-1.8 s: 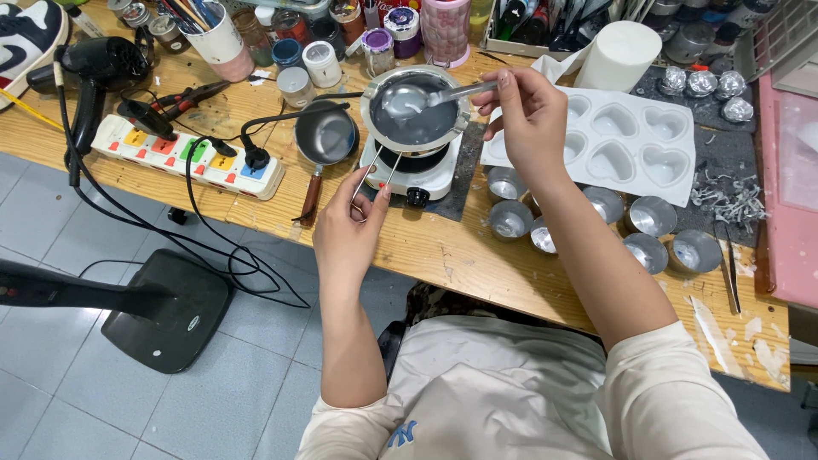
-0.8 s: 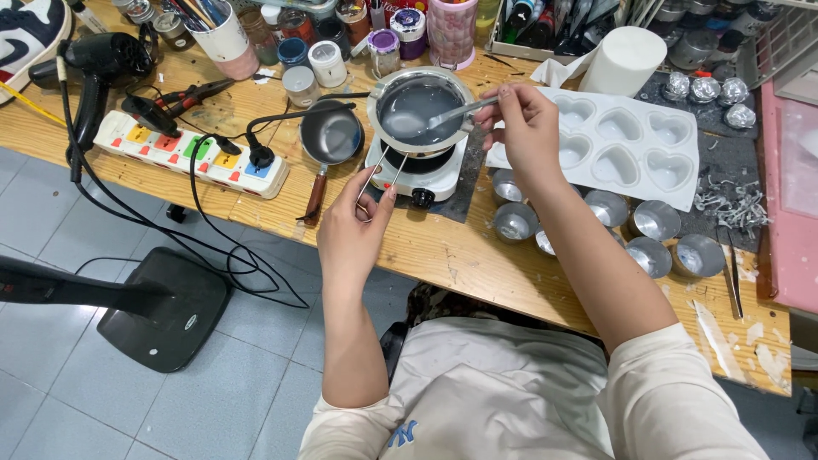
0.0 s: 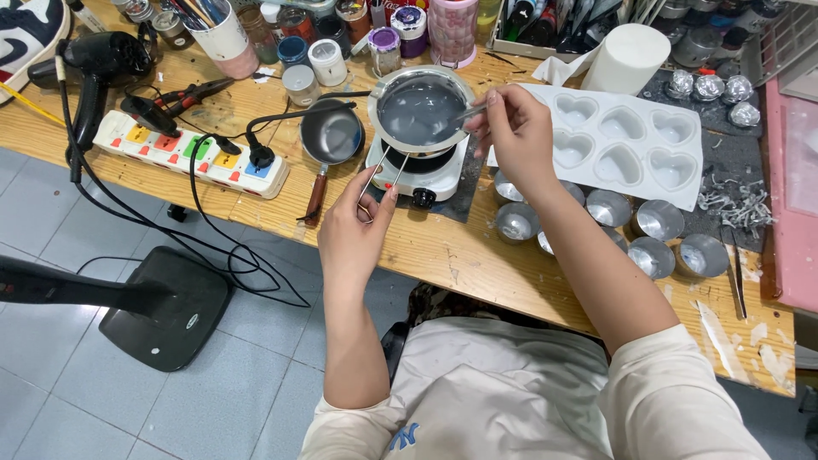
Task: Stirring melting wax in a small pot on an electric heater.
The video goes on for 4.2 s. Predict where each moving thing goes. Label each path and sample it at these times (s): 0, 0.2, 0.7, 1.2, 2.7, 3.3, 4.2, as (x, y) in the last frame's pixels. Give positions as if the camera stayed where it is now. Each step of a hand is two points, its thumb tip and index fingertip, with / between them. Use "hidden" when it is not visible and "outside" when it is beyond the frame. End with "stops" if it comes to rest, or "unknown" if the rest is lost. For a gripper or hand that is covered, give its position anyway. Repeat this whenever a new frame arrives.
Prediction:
metal spoon: (460, 118) (447, 110) (464, 88) (458, 117) (462, 88) (450, 115) (458, 99)
right hand: (488, 95)/(478, 107) (499, 89)/(483, 97) (494, 91)/(488, 86) (488, 97)/(477, 107) (501, 82)/(486, 82) (503, 91)/(484, 102) (516, 80)/(498, 88)

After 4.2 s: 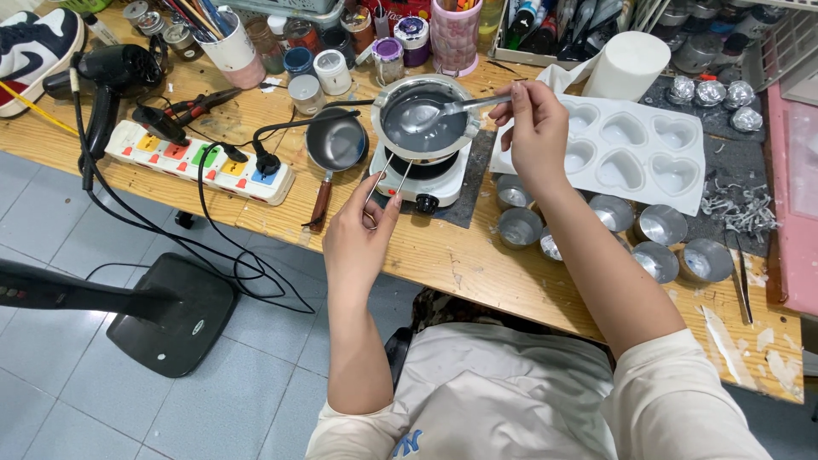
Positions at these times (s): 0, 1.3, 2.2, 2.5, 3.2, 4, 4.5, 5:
metal spoon: (460, 106) (466, 130) (478, 109) (476, 131) (475, 125) (471, 116) (456, 124) (458, 114)
right hand: (518, 87)/(500, 95) (495, 124)/(495, 123) (502, 106)/(506, 110) (493, 119)/(493, 123) (494, 121)/(491, 120) (504, 95)/(492, 101) (492, 106)/(479, 111) (486, 107)/(474, 108)

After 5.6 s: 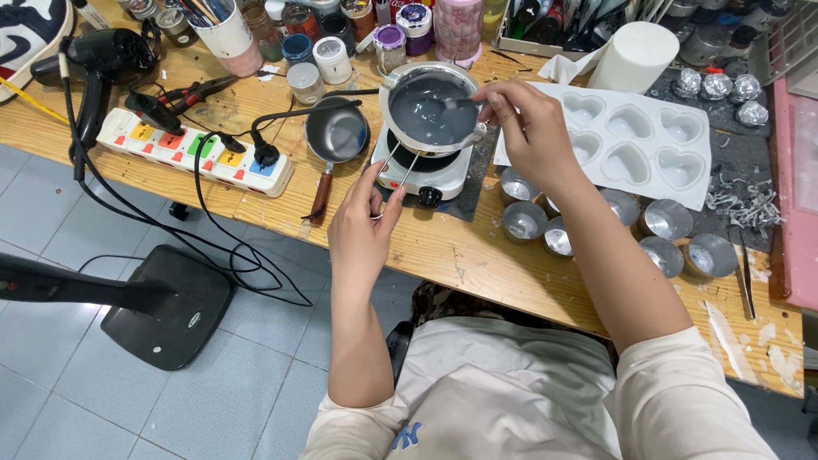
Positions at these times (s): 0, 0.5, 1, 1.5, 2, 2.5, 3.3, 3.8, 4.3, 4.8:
metal spoon: (463, 102) (480, 101) (481, 114) (475, 120) (465, 107) (482, 117) (478, 110) (454, 100) (455, 97) (431, 80)
right hand: (494, 95)/(480, 96) (514, 80)/(499, 88) (508, 95)/(518, 93) (506, 106)/(511, 114) (509, 99)/(509, 101) (503, 108)/(506, 120) (492, 103)/(500, 101) (483, 85)/(469, 91) (447, 52)/(463, 60) outside

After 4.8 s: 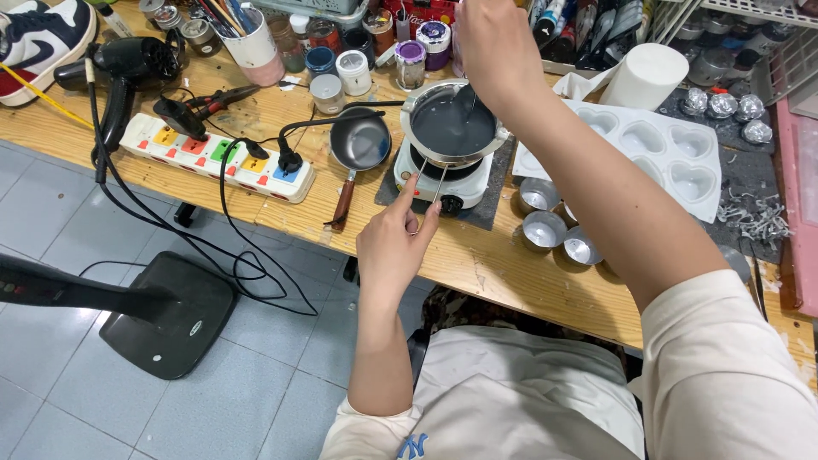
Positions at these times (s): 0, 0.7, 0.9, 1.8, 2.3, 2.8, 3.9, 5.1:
metal spoon: (465, 95) (449, 119) (486, 82) (441, 94) (470, 104) (468, 72) (475, 110) (484, 105)
right hand: (470, 11)/(472, 5) (440, 65)/(445, 72) (472, 34)/(486, 40) (430, 17)/(429, 7) (452, 26)/(459, 34) (473, 35)/(479, 31) (488, 70)/(485, 87) (489, 82)/(495, 88)

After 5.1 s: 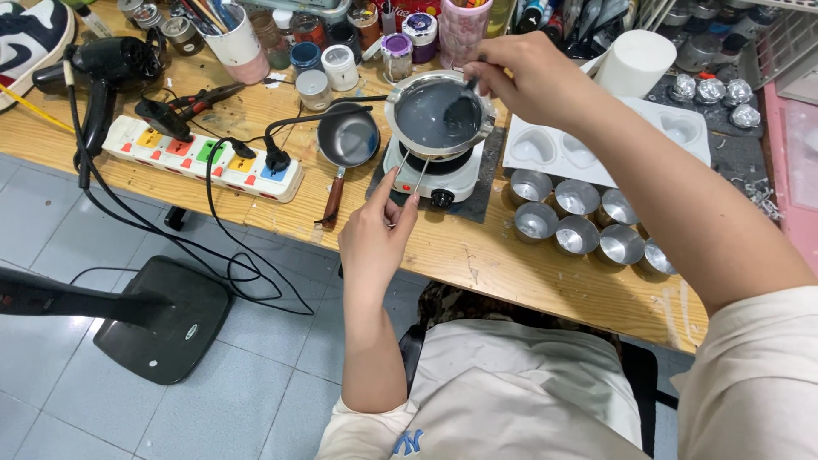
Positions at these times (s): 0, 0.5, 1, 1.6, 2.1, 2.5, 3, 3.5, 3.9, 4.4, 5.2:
metal spoon: (468, 95) (474, 99) (480, 94) (483, 92) (482, 89) (479, 91) (484, 89) (477, 83) (477, 82) (463, 89) (488, 107)
right hand: (471, 72)/(478, 77) (486, 65)/(483, 77) (488, 62)/(488, 77) (491, 54)/(491, 70) (488, 53)/(489, 70) (483, 57)/(484, 74) (493, 50)/(493, 63) (490, 51)/(488, 63) (492, 51)/(489, 63) (482, 61)/(478, 72) (519, 91)/(522, 88)

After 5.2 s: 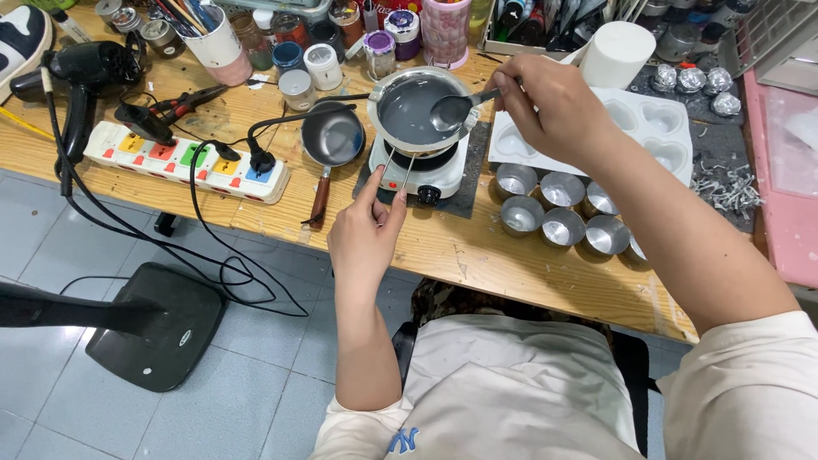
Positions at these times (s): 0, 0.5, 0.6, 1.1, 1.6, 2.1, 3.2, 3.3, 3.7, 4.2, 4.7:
metal spoon: (470, 102) (491, 92) (484, 99) (484, 102) (460, 101) (433, 81) (465, 98) (455, 90) (427, 78) (395, 83) (409, 94)
right hand: (500, 85)/(503, 82) (529, 83)/(529, 85) (528, 86)/(526, 86) (526, 98)/(522, 99) (458, 32)/(471, 37) (422, 0)/outside (455, 16)/(465, 25) (450, 2)/(457, 8) (412, 0)/(418, 4) (369, 12)/(369, 5) (390, 34)/(398, 45)

